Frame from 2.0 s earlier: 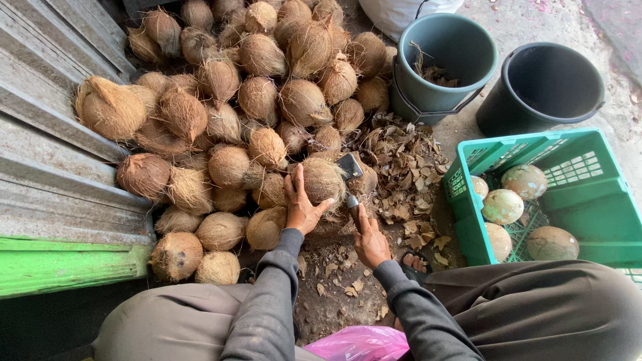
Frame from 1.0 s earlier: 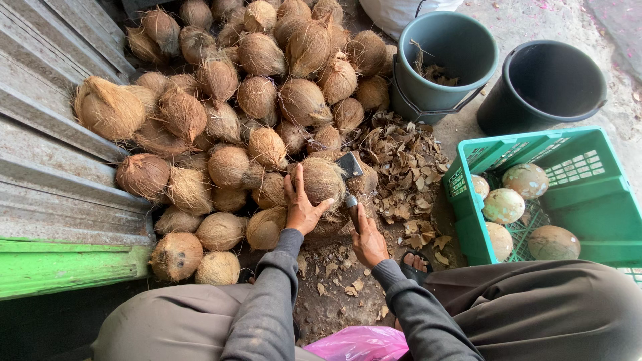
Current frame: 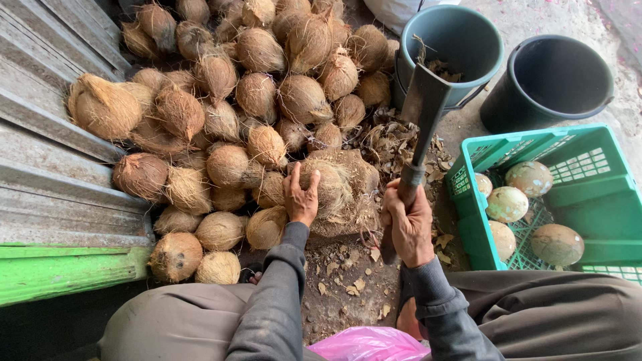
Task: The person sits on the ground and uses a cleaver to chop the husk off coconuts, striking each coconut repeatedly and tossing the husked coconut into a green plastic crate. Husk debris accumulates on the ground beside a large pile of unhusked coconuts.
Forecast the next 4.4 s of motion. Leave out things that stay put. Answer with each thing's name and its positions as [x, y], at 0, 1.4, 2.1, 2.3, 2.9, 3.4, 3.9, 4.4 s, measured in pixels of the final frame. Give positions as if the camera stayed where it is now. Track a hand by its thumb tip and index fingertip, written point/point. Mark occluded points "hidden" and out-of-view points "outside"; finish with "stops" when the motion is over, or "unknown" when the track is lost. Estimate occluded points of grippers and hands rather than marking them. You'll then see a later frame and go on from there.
cleaver with wooden handle: [412, 175] [377, 189] [358, 218] [381, 195] [359, 221] [408, 188] [391, 191] [362, 216]
brown fibrous coconut: [323, 187] [317, 184] [318, 190] [317, 190] [316, 194] [318, 190] [321, 189] [319, 199]
left hand: [316, 173]/[296, 162] [311, 174]/[288, 168] [311, 179]/[290, 173] [310, 179]/[291, 168] [319, 183]/[292, 175] [324, 195]/[297, 166] [327, 191]/[301, 164] [318, 187]/[291, 179]
right hand: [395, 197]/[393, 191] [365, 207]/[370, 220] [352, 239]/[357, 244] [365, 220]/[365, 227] [349, 241]/[354, 249] [393, 201]/[391, 200] [379, 212]/[383, 220] [354, 231]/[363, 241]

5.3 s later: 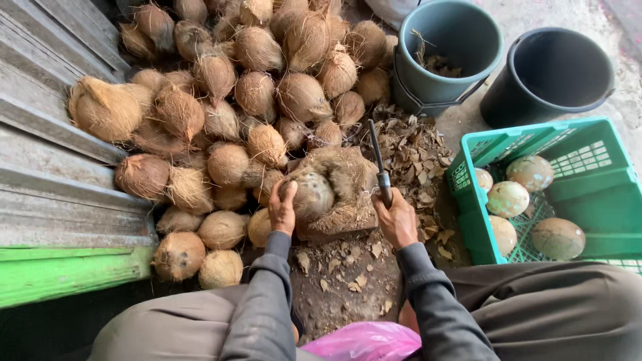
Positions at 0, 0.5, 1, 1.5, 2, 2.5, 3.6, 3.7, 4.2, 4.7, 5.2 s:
cleaver with wooden handle: [384, 180] [362, 184] [362, 184] [362, 184] [362, 184] [362, 184] [362, 184] [362, 184] [369, 174] [374, 214] [365, 223]
brown fibrous coconut: [309, 195] [316, 198] [313, 186] [321, 184] [321, 184] [325, 190] [321, 183] [319, 182] [324, 193] stops
strip of coconut husk fibre: hidden hidden hidden [327, 225] [341, 292] [437, 41] hidden hidden hidden hidden hidden
tuft of coconut husk fibre: hidden hidden hidden hidden hidden hidden [443, 107] [448, 67] hidden hidden hidden
left hand: [292, 185]/[284, 178] [300, 189]/[292, 176] [322, 189]/[319, 169] [329, 164]/[324, 163] [315, 150]/[310, 165] [341, 183]/[317, 168] [342, 197]/[320, 161] [337, 188]/[314, 162] [322, 173]/[301, 169] [312, 173]/[307, 182] [310, 177]/[307, 185]
right hand: [376, 197]/[381, 201] [345, 220]/[338, 166] [335, 201]/[342, 202] [333, 239]/[337, 242] [364, 312]/[377, 316] [409, 100]/[418, 57] [455, 126]/[449, 107] [458, 94]/[468, 68] [365, 207]/[372, 186] [375, 240]/[378, 228] [363, 239]/[366, 242]

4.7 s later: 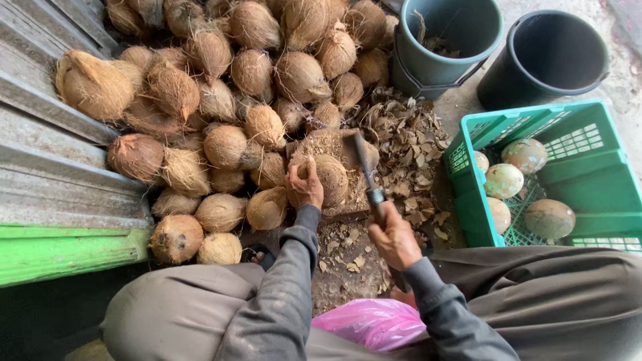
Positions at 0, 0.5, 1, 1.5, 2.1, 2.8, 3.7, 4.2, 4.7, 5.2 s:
cleaver with wooden handle: [375, 196] [365, 206] [374, 200] [378, 189] [360, 207] [375, 194] [373, 202] [359, 204] [371, 195] [380, 186]
right hand: [372, 224]/[375, 212] [360, 223]/[363, 226] [364, 219]/[368, 222] [369, 211]/[372, 219] [350, 225]/[354, 230] [360, 215]/[365, 225] [358, 214]/[361, 222] [349, 216]/[352, 224] [356, 212]/[357, 217] [366, 204]/[371, 210]

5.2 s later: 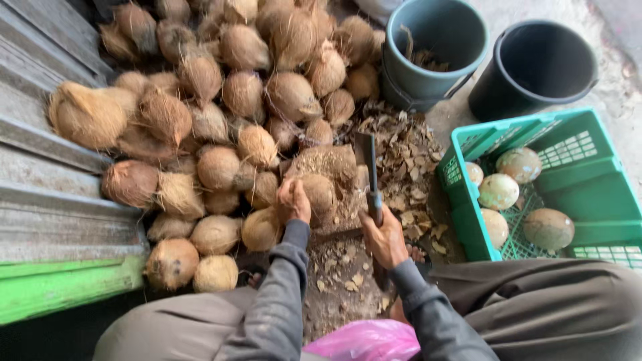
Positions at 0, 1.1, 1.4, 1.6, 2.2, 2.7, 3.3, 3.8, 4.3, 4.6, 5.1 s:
cleaver with wooden handle: [374, 200] [358, 219] [353, 213] [354, 214] [381, 199] [372, 207] [374, 206] [349, 220] [354, 215] [363, 209] [370, 205]
left hand: [297, 179]/[299, 182] [304, 178]/[300, 178] [309, 178]/[289, 168] [301, 173]/[290, 175] [295, 170]/[296, 177] [301, 171]/[296, 177] [299, 171]/[296, 175] [296, 173]/[297, 176] [296, 173]/[297, 177] [296, 172]/[297, 177] [305, 171]/[302, 170]
right hand: [363, 217]/[368, 223] [348, 231]/[355, 240] [345, 230]/[353, 239] [345, 226]/[356, 237] [360, 219]/[364, 234] [356, 218]/[359, 226] [355, 218]/[362, 234] [343, 229]/[349, 241] [340, 227]/[346, 238] [351, 224]/[352, 232] [352, 223]/[357, 233]

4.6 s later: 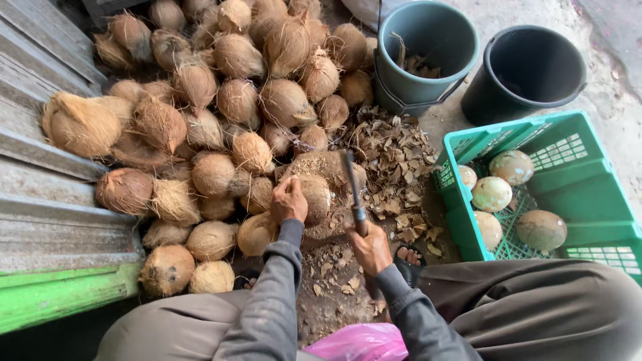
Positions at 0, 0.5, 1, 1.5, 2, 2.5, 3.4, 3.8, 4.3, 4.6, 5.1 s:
cleaver with wooden handle: [359, 214] [365, 210] [346, 220] [352, 216] [367, 212] [379, 207] [351, 224] [339, 228] [367, 208] [371, 206] [354, 223]
brown fibrous coconut: [307, 200] [311, 197] [308, 202] [305, 201] [311, 204] [305, 201] [303, 205] [295, 206] [307, 199] stops
left hand: [292, 177]/[293, 182] [301, 176]/[298, 175] [298, 177]/[296, 177] [312, 183]/[284, 180] [304, 177]/[303, 185] [295, 176]/[298, 189] [293, 178]/[296, 190] [285, 183]/[280, 186] [294, 176]/[294, 181] stops
right hand: [347, 228]/[349, 236] [348, 227]/[353, 237] [346, 234]/[343, 237] [342, 231]/[349, 234] [356, 228]/[361, 235] [358, 223]/[357, 233] [339, 238]/[342, 242] [332, 243]/[342, 250] [352, 224]/[353, 232] [349, 223]/[352, 236] [341, 228]/[344, 238]

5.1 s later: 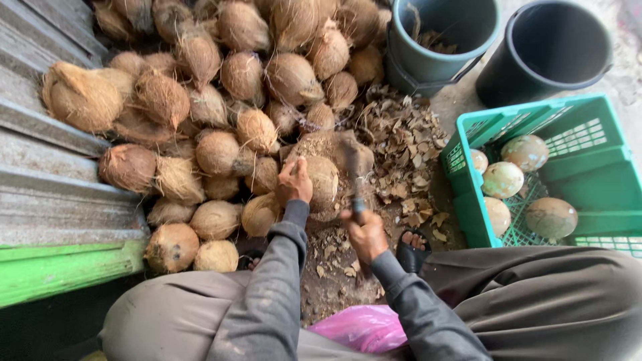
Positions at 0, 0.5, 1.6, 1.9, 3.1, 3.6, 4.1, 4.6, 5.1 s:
cleaver with wooden handle: [359, 207] [362, 204] [358, 204] [347, 210] [353, 206] [361, 193] [354, 205] [352, 200] [351, 215]
left hand: [299, 156]/[294, 163] [304, 159]/[297, 163] [302, 158]/[296, 166] [299, 157]/[295, 168] [298, 159]/[296, 170] [301, 162]/[296, 168] [301, 163]/[298, 168] [303, 157]/[298, 158] [300, 168]/[290, 176]
right hand: [346, 211]/[349, 221] [355, 216]/[358, 223] [345, 219]/[353, 229] [337, 223]/[342, 232] [341, 218]/[350, 231] [351, 209]/[355, 211] [342, 217]/[345, 227] [342, 217]/[348, 225] [338, 230]/[346, 239]

